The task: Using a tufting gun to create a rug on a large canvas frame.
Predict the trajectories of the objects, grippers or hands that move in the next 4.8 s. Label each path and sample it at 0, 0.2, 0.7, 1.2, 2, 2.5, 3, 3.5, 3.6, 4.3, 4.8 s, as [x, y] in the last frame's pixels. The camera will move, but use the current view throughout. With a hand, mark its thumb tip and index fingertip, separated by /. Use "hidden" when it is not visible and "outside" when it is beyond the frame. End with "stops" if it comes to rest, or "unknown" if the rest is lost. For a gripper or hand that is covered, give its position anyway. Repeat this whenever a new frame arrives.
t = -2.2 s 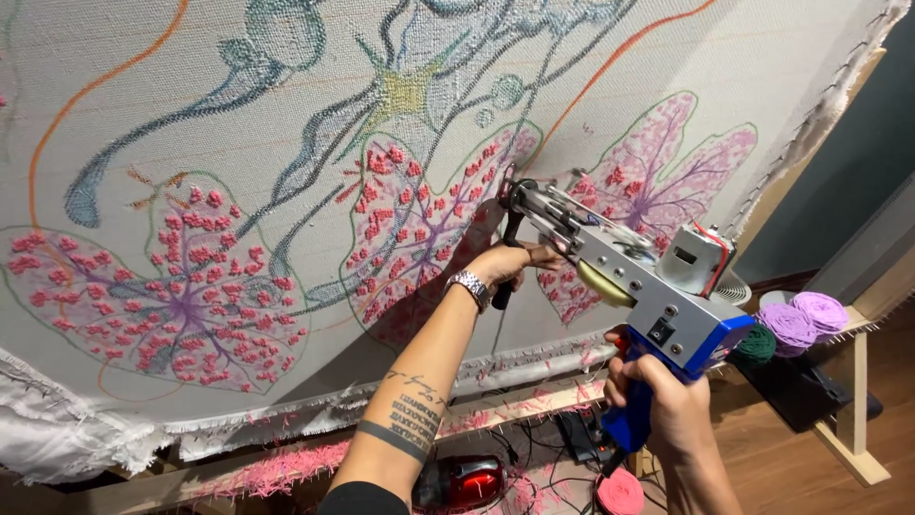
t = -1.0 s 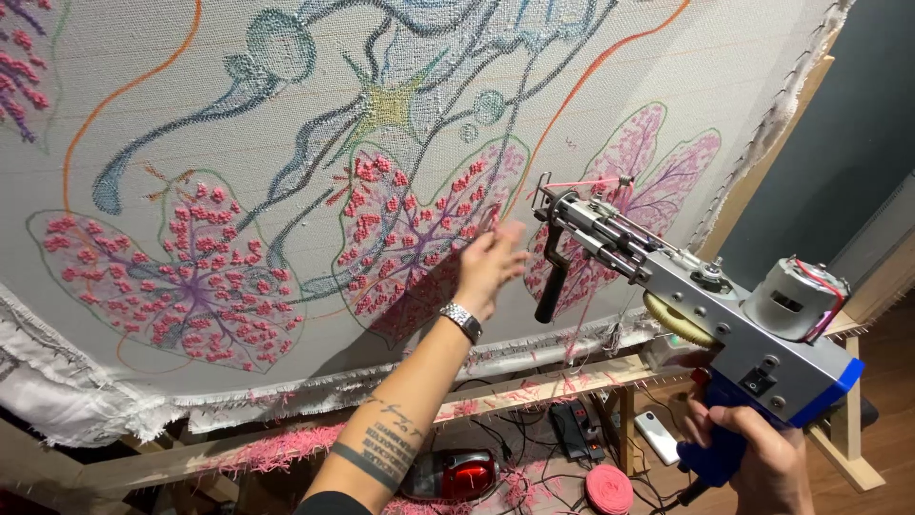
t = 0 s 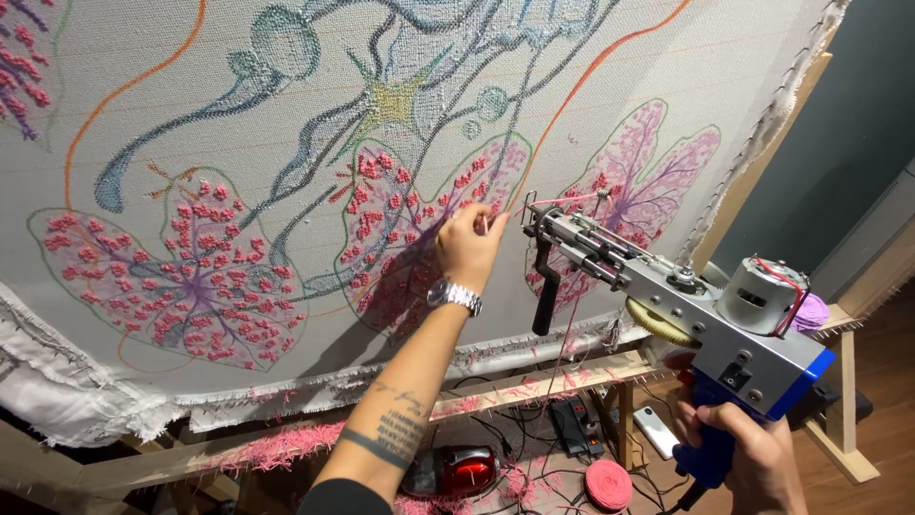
silver and blue tufting gun: [686, 313] [693, 313] [691, 309] [711, 303] [705, 307] [692, 303] [683, 305] [691, 310] stops
left hand: [507, 219]/[492, 221] [496, 211]/[488, 212] [505, 235]/[498, 235] [506, 216]/[490, 223] [492, 216]/[487, 215] [547, 267]/[543, 259] [563, 271]/[570, 278] [565, 287]/[567, 289] [565, 288]/[566, 290] [528, 299]/[569, 277] [546, 293]/[573, 283]
right hand: [707, 410]/[683, 373] [712, 411]/[689, 380] [708, 403]/[687, 368] [721, 404]/[712, 373] [718, 406]/[699, 369] [707, 402]/[679, 366] [702, 389]/[670, 358] [710, 393]/[691, 375] [711, 394]/[692, 374] [711, 393]/[681, 363] [717, 394]/[700, 372]

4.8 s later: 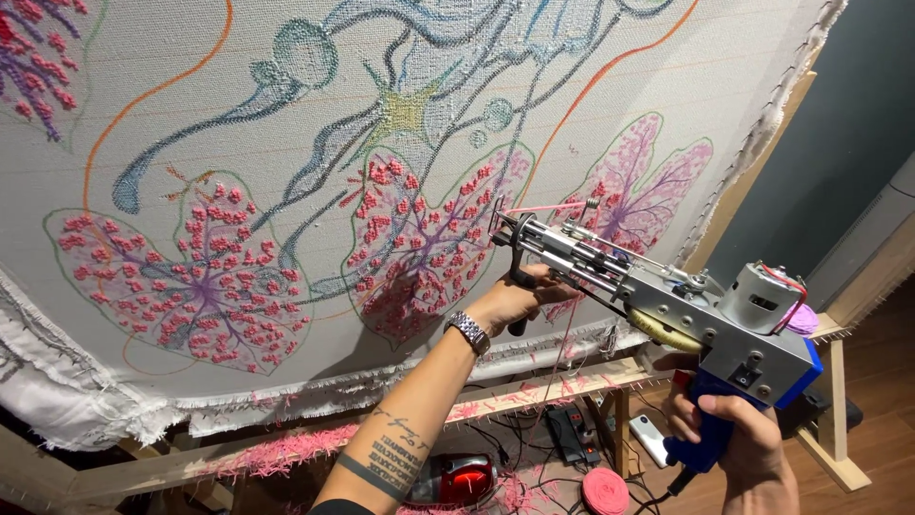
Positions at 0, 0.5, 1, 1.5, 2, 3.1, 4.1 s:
silver and blue tufting gun: [686, 316] [688, 320] [675, 310] [646, 294] [585, 281] [624, 273] [584, 313]
left hand: [546, 300]/[573, 291] [573, 296]/[556, 304] [562, 289]/[576, 294] [552, 274]/[558, 284] [524, 254]/[528, 261] [538, 257]/[547, 255] [479, 348]/[495, 329]
right hand: [713, 397]/[696, 377] [714, 406]/[685, 380] [700, 396]/[680, 374] [670, 376]/[658, 361] [603, 352]/[612, 316] [639, 355]/[628, 332] [722, 321]/[662, 289]

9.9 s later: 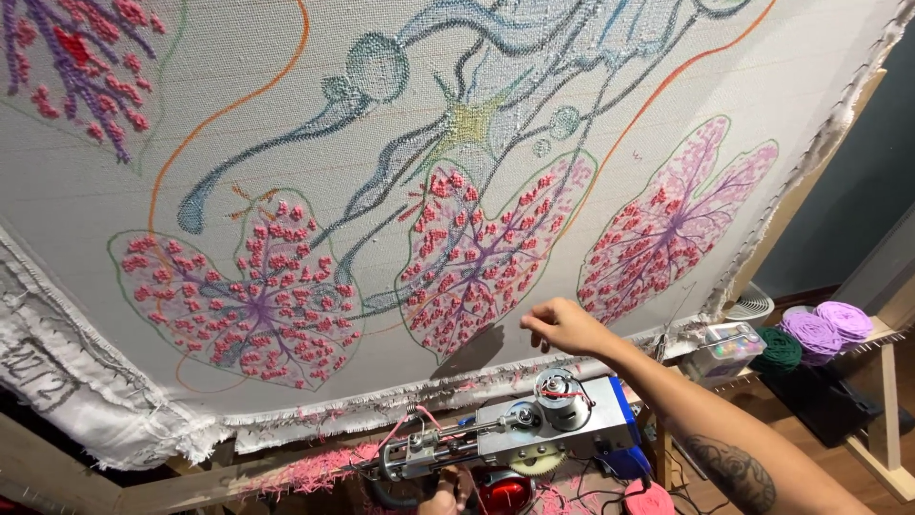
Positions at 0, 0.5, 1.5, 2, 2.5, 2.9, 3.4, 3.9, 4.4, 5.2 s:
silver and blue tufting gun: hidden [516, 415] [738, 312] [814, 317] [800, 297] [757, 294] [759, 297] [720, 280] [673, 279] [705, 282]
right hand: [526, 334]/[523, 335] [555, 329]/[546, 328] [783, 377]/[752, 361] [851, 397]/[807, 372] [834, 385]/[815, 371] [796, 381]/[788, 375] [790, 383]/[775, 368] [746, 369]/[737, 355] [680, 362]/[681, 348] [730, 367]/[723, 364]

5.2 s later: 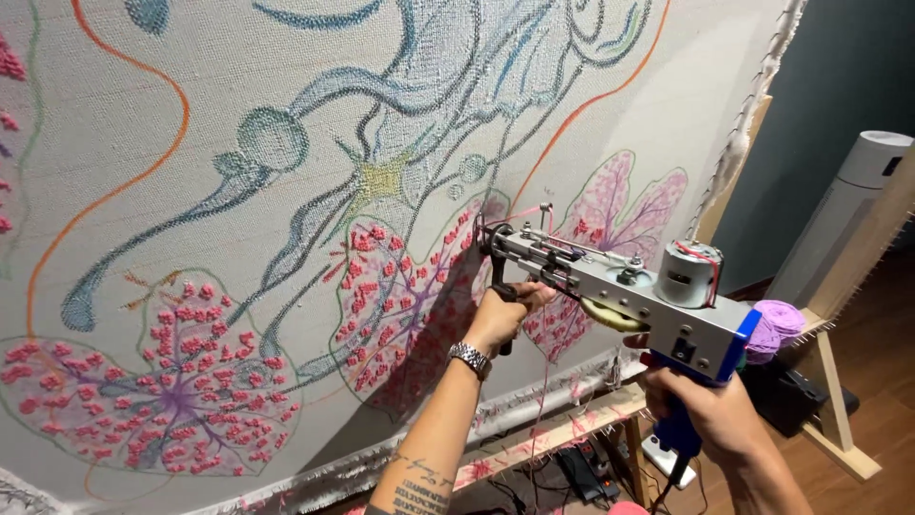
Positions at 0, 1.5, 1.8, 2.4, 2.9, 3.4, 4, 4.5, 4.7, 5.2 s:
silver and blue tufting gun: [629, 296] [697, 320] [693, 309] [675, 293] [681, 294] [693, 310] [664, 308] [628, 294] [605, 293] [609, 288]
left hand: [547, 293]/[548, 293] [558, 327]/[573, 316] [561, 326]/[572, 317] [555, 320]/[564, 314] [560, 319]/[568, 315] [572, 340]/[579, 339] [573, 327]/[571, 328] [560, 300]/[552, 304] [550, 289]/[546, 293] [538, 285]/[544, 285]
right hand: [661, 374]/[656, 372] [729, 406]/[708, 392] [727, 392]/[707, 380] [715, 369]/[702, 362] [718, 367]/[714, 367] [739, 383]/[734, 387] [706, 385]/[695, 381] [665, 367]/[659, 360] [636, 373]/[637, 367] [639, 361]/[627, 352]

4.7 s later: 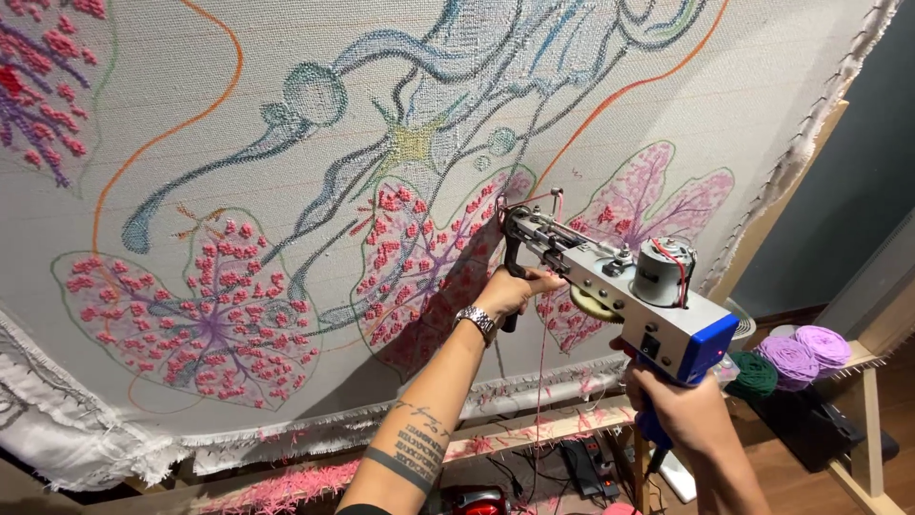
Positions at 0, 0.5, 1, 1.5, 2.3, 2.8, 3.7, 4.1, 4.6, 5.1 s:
silver and blue tufting gun: [616, 290] [620, 286] [669, 303] [709, 317] [671, 307] [615, 289] [668, 309] [720, 329] [714, 333] [706, 334]
left hand: [561, 280]/[557, 283] [550, 275]/[556, 275] [558, 296]/[577, 280] [598, 308]/[596, 306] [578, 312]/[579, 309] [561, 275]/[557, 279] [584, 296]/[590, 292] [593, 298]/[603, 294] [527, 226]/[512, 220] [508, 221]/[500, 218]
right hand: [636, 374]/[639, 369] [638, 362]/[627, 351] [694, 392]/[693, 388] [733, 413]/[716, 393] [695, 394]/[691, 395] [624, 370]/[611, 351] [694, 400]/[691, 396] [726, 424]/[720, 423] [713, 423]/[706, 444] [709, 425]/[702, 446]

